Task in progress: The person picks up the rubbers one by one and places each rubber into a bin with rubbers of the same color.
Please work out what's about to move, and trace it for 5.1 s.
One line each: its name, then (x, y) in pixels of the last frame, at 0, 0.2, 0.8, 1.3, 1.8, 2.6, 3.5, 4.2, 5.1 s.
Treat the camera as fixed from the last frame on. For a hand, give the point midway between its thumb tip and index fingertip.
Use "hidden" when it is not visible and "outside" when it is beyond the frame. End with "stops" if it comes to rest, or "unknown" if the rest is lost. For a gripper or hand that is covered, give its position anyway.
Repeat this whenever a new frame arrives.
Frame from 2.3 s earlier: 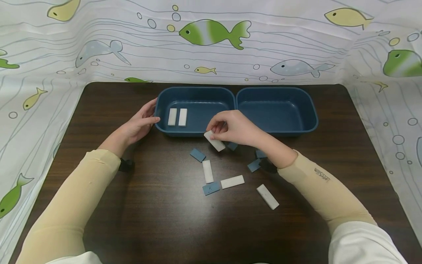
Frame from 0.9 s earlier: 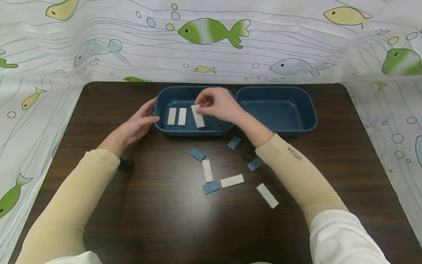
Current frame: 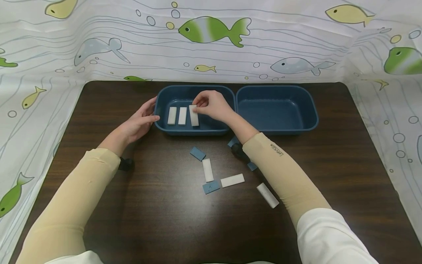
right hand: (190, 107) (190, 106) (189, 105) (190, 107) (191, 107) (191, 110) (190, 110) (191, 103) (197, 122)

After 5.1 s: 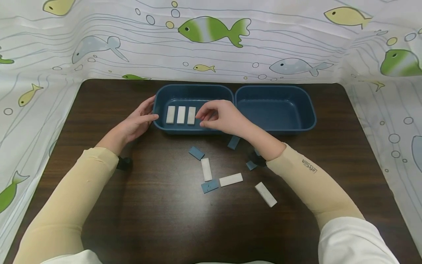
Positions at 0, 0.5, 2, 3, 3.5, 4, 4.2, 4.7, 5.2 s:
white rectangular rubber: (206, 169) (206, 169) (206, 169) (206, 169) (207, 169) (206, 170) (206, 169) (204, 163) (200, 155)
right hand: (196, 122) (202, 140) (202, 161) (202, 165) (203, 165) (202, 163) (201, 162) (199, 155) (196, 147)

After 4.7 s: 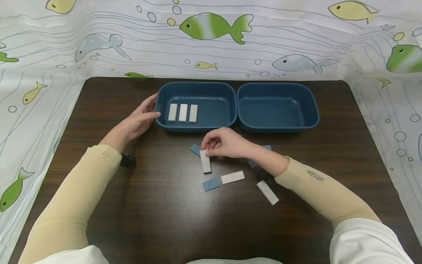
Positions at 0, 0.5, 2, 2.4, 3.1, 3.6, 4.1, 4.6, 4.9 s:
white rectangular rubber: (206, 161) (202, 153) (203, 110) (205, 107) (206, 108) (204, 109) (202, 111) stops
right hand: (201, 153) (198, 145) (200, 100) (202, 98) (204, 98) (201, 100) stops

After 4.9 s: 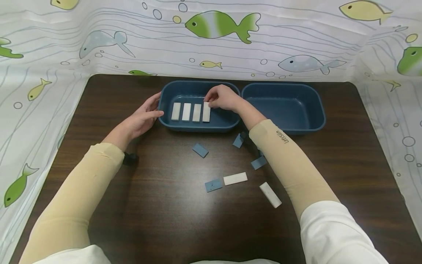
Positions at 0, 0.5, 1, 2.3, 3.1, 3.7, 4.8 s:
right hand: (204, 103) (205, 104) (205, 105) (205, 107) (215, 140) (220, 161) (223, 182)

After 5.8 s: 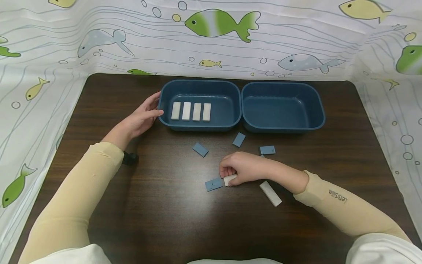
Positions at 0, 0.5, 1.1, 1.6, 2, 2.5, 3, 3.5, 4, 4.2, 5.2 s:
white rectangular rubber: (235, 179) (235, 179) (235, 173) (231, 163) (228, 152) (224, 137) (219, 123) (219, 112) stops
right hand: (223, 183) (222, 184) (225, 173) (225, 160) (223, 146) (218, 130) (214, 114) (214, 103) stops

